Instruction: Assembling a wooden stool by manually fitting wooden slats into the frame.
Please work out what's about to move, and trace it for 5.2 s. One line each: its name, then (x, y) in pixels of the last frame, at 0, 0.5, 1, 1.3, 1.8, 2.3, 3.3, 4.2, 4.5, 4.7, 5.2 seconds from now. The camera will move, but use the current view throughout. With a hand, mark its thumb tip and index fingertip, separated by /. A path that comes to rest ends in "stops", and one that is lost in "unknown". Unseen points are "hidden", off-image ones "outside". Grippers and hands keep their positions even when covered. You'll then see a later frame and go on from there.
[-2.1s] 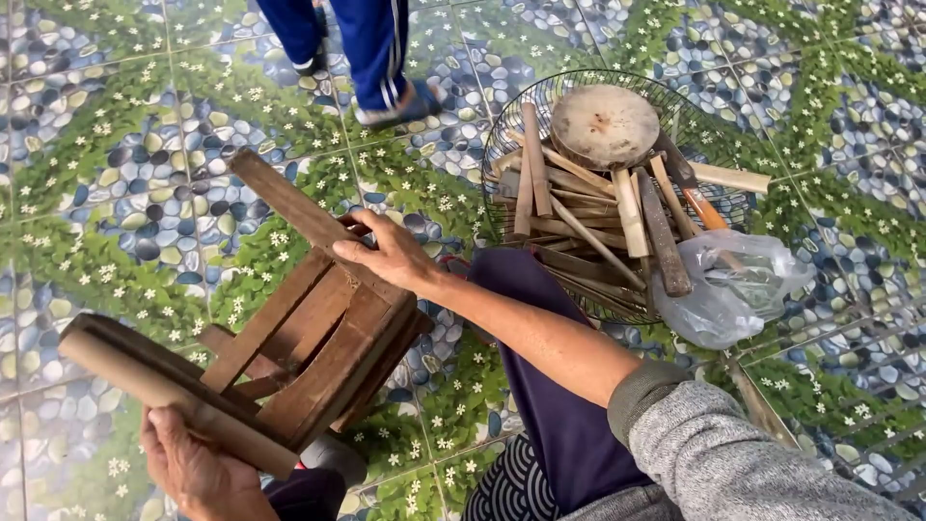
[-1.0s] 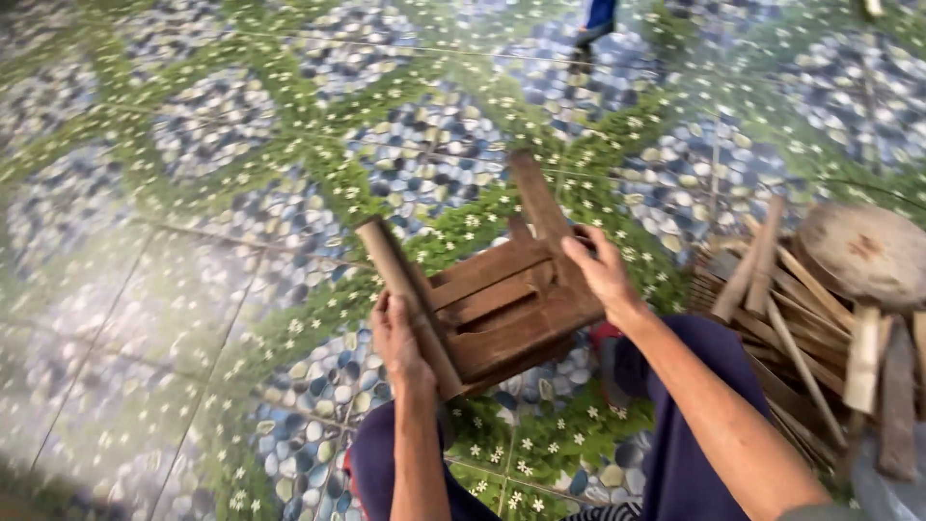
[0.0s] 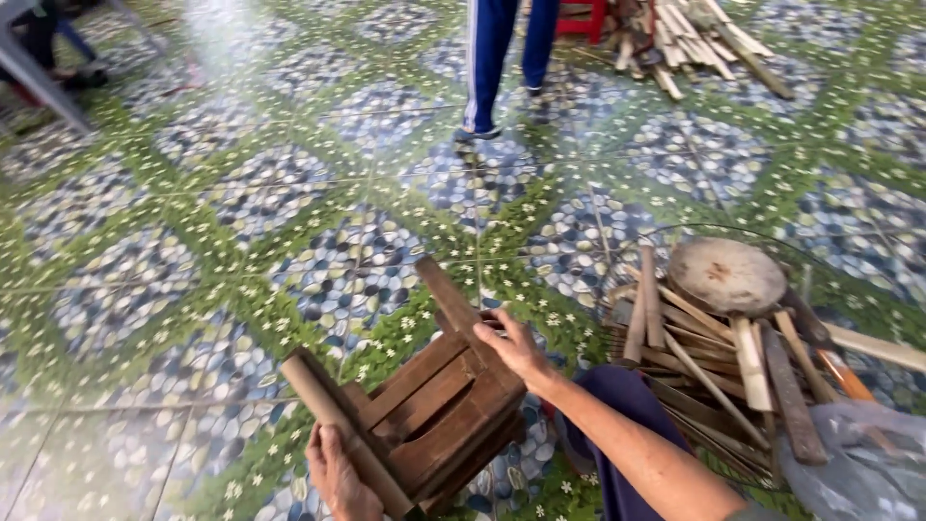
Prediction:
flat bamboo slat: (344, 434) (326, 429) (341, 426) stops
left hand: (325, 428)/(320, 423) (316, 432)/(308, 427) (325, 417)/(321, 411) (327, 422)/(322, 415) (332, 419)/(313, 405) (328, 419)/(304, 403) stops

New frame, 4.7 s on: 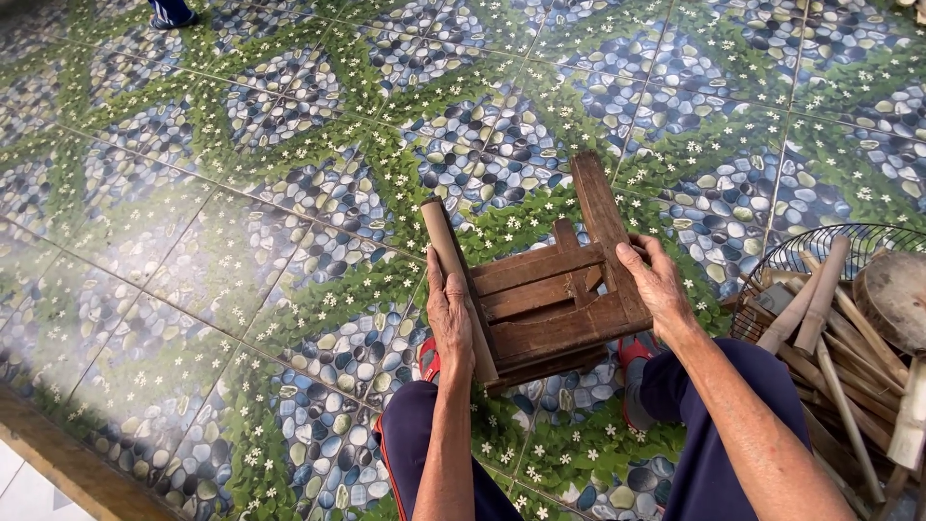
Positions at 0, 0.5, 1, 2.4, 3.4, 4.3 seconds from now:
flat bamboo slat: (460, 294) (460, 292) (460, 292) (458, 287) (459, 291) (444, 304)
left hand: (449, 274)/(425, 247) (448, 275)/(426, 247) (449, 275)/(426, 248) (476, 276)/(431, 254) (482, 277)/(433, 255) (453, 295)/(436, 274)

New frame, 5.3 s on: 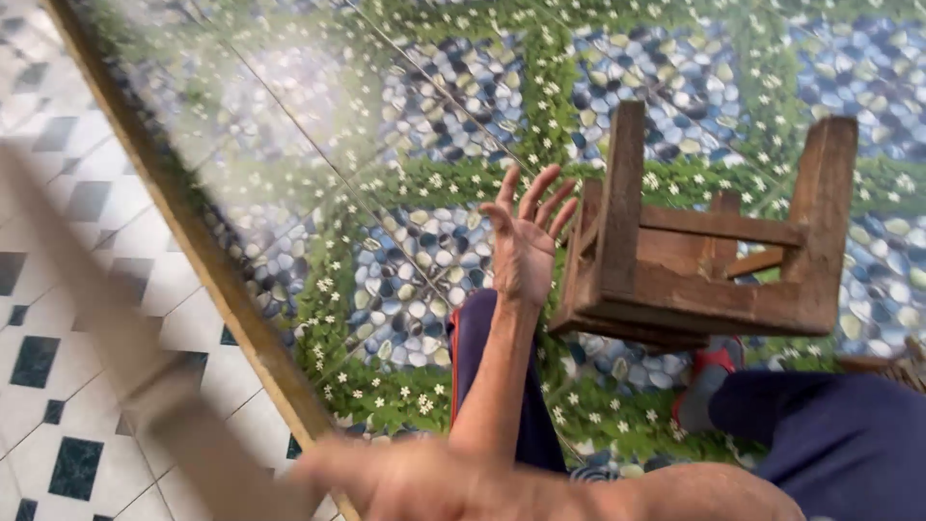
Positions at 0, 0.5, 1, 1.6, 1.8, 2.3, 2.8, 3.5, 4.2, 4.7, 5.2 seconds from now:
flat bamboo slat: (680, 207) (734, 200) (802, 173) outside outside stops
left hand: (484, 211)/(517, 167) (580, 204)/(569, 178) (604, 205)/(593, 180) (592, 203)/(586, 184) (588, 210)/(587, 193) (597, 207)/(601, 195) (608, 208)/(602, 192) (621, 207)/(598, 185) stops

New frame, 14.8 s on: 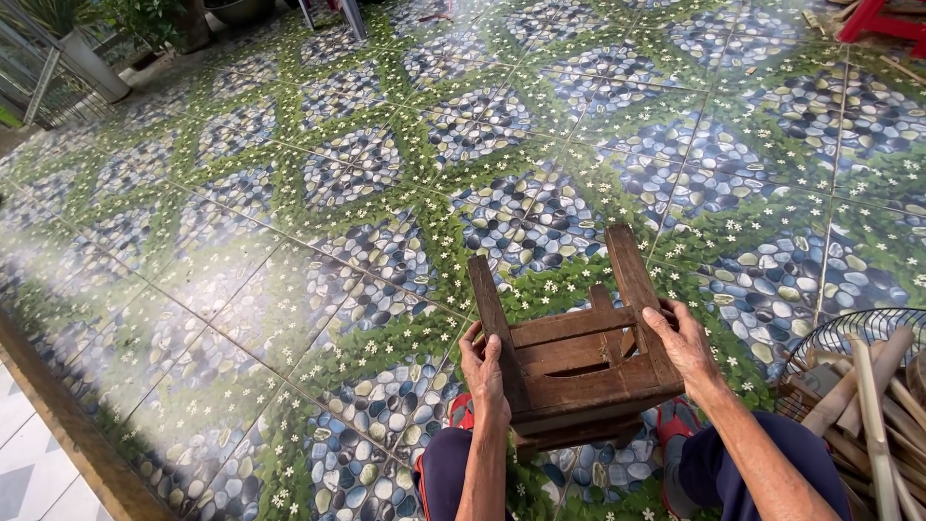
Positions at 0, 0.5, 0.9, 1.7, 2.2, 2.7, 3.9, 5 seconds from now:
left hand: (497, 336)/(480, 322) (497, 335)/(480, 323) (328, 304)/(310, 302) (487, 316)/(468, 295) stops

